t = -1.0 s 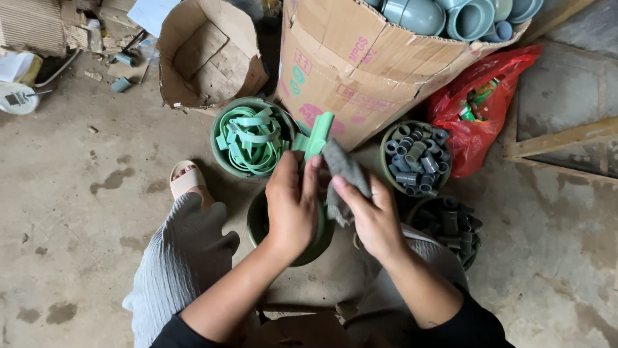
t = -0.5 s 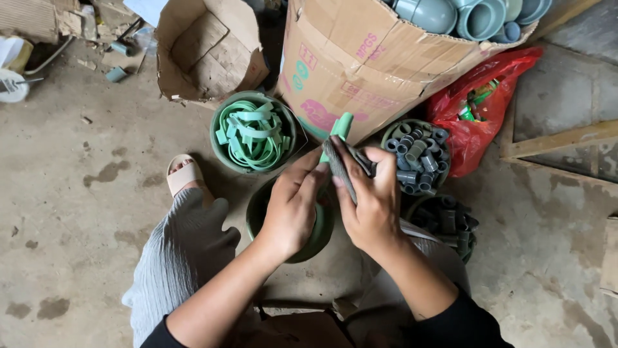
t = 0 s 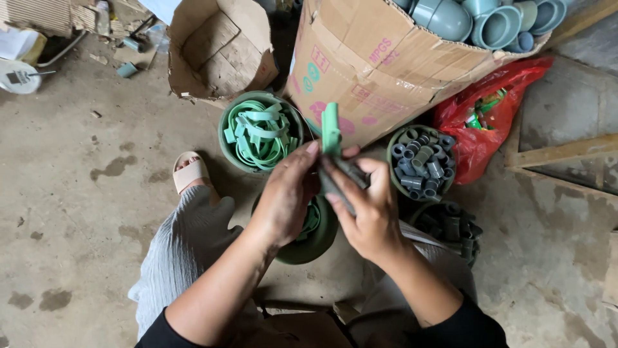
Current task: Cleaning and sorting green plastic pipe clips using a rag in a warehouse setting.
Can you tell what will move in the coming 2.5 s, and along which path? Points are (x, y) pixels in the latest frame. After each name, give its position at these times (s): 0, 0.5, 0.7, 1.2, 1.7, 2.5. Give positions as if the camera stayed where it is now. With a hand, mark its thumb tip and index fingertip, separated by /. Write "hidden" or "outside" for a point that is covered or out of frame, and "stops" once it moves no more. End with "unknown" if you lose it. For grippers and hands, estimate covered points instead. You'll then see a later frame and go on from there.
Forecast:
green plastic pipe clip: (330, 140) (338, 147) (335, 167) (343, 204) (363, 200) (325, 151)
gray rag: (343, 179) (352, 187) (360, 196) (367, 203) (385, 191) (361, 163)
left hand: (316, 145)/(339, 141) (337, 153)/(338, 149) (326, 128)/(301, 115) (333, 141)/(330, 158) (326, 142)/(330, 160) (306, 137)/(312, 158)
right hand: (334, 192)/(330, 162) (328, 182)/(337, 169) (339, 191)/(339, 192) (341, 188)/(346, 206) (343, 202)/(355, 205) (353, 178)/(343, 148)

